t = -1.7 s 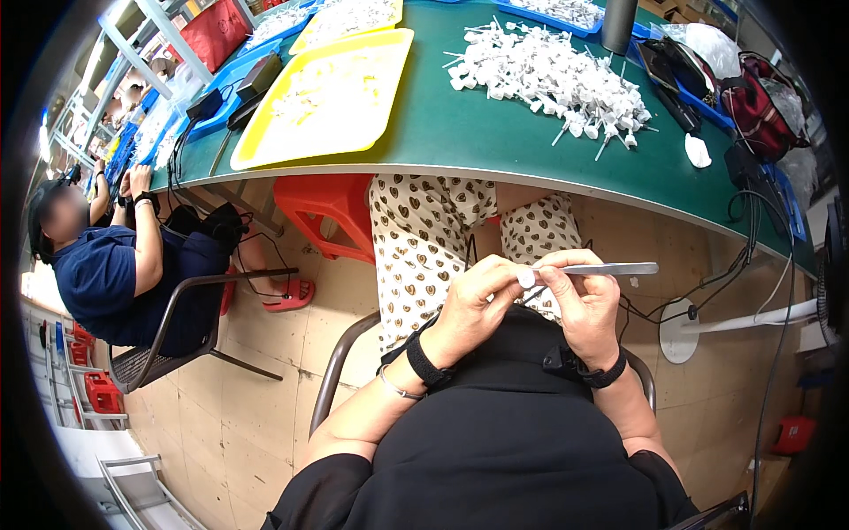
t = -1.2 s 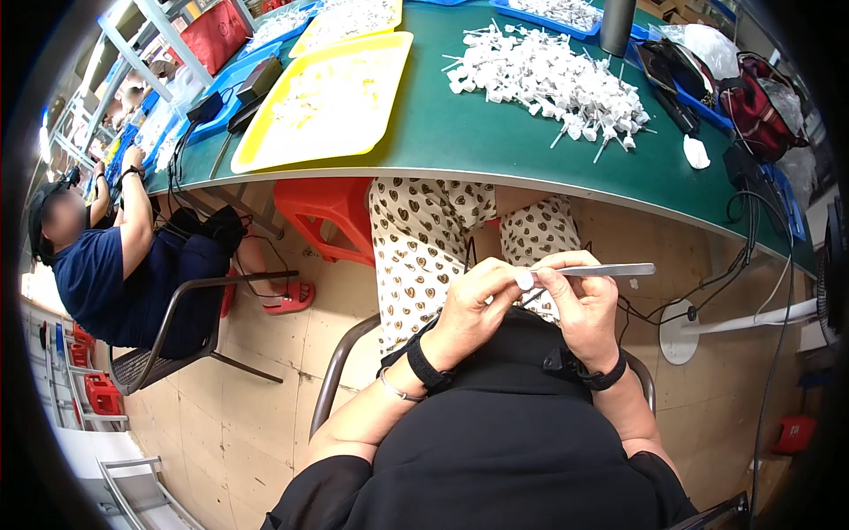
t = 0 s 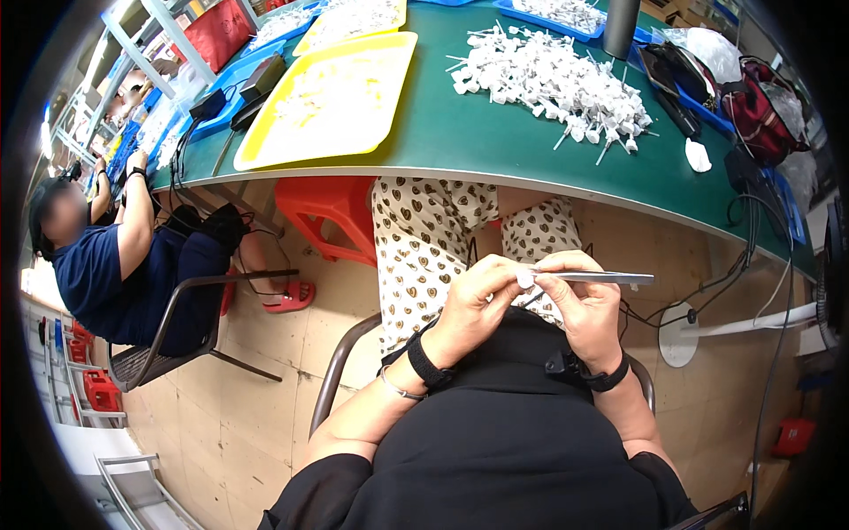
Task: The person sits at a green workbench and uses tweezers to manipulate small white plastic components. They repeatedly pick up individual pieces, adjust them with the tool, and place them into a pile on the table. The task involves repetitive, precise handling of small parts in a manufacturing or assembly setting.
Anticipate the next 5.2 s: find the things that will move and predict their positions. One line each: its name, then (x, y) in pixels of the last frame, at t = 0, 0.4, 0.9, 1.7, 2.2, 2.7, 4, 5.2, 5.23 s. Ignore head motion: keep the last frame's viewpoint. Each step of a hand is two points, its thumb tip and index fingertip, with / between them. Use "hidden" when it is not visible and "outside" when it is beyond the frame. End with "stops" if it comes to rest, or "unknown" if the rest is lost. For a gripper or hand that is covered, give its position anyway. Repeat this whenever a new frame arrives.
metal tweezers: (593, 277) (593, 278) (595, 275) (581, 313) (591, 293) (593, 290) (593, 292) (589, 301) (591, 293)
right hand: (540, 276)/(539, 269) (539, 277)/(539, 270) (542, 275)/(540, 271) (529, 292)/(533, 285) (531, 287)/(535, 280) stops

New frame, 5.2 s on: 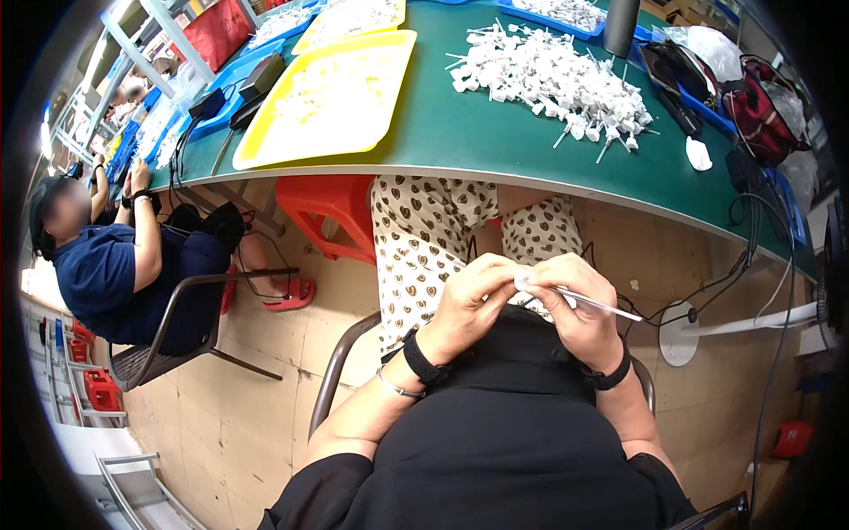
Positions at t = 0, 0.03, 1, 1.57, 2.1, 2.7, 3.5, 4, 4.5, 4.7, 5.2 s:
metal tweezers: (589, 301) (591, 292) (615, 258) (631, 255) (628, 254) (604, 273) (600, 278) (605, 272) (605, 269) (605, 269) (595, 283)
small white plastic component: (523, 280) (521, 278) (308, 84) hidden hidden hidden hidden hidden hidden hidden hidden
small white plastic component: hidden hidden hidden hidden (523, 202) (529, 269) (530, 278) stops
left hand: (517, 284)/(527, 270) (515, 282)/(525, 268) (315, 98)/(300, 83) (555, 130)/(546, 126) (522, 217)/(531, 210) (526, 284)/(533, 272) stops
right hand: (533, 289)/(538, 278) (535, 289)/(540, 276) (571, 256)/(570, 244) (589, 250)/(589, 238) (591, 246)/(587, 237) (551, 271)/(552, 260) (545, 274)/(545, 268) (550, 270)/(549, 268) (551, 267)/(549, 265) (551, 266)/(550, 264) (546, 272)/(544, 273)

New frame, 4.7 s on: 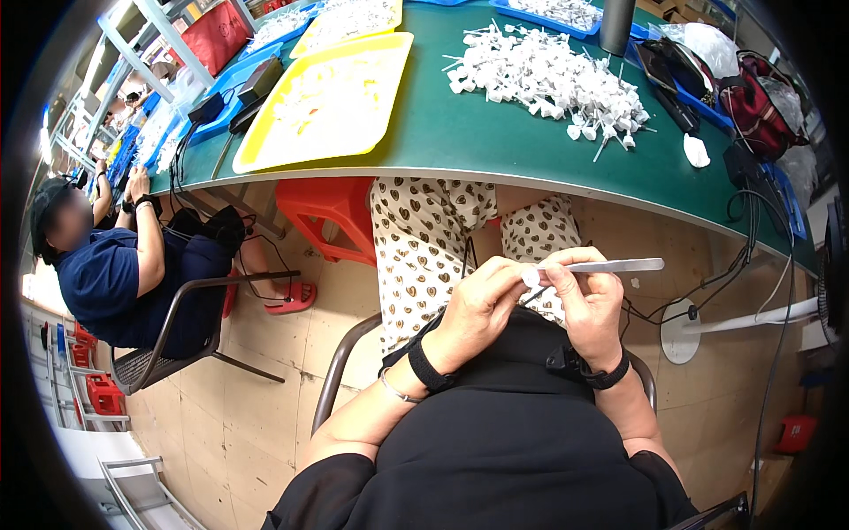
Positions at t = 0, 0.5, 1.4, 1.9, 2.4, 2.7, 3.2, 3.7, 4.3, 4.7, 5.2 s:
metal tweezers: (602, 266) (593, 281) (602, 278) (598, 278) (599, 272) (597, 276) (599, 275) (597, 274) (598, 272) (602, 272) (601, 285)

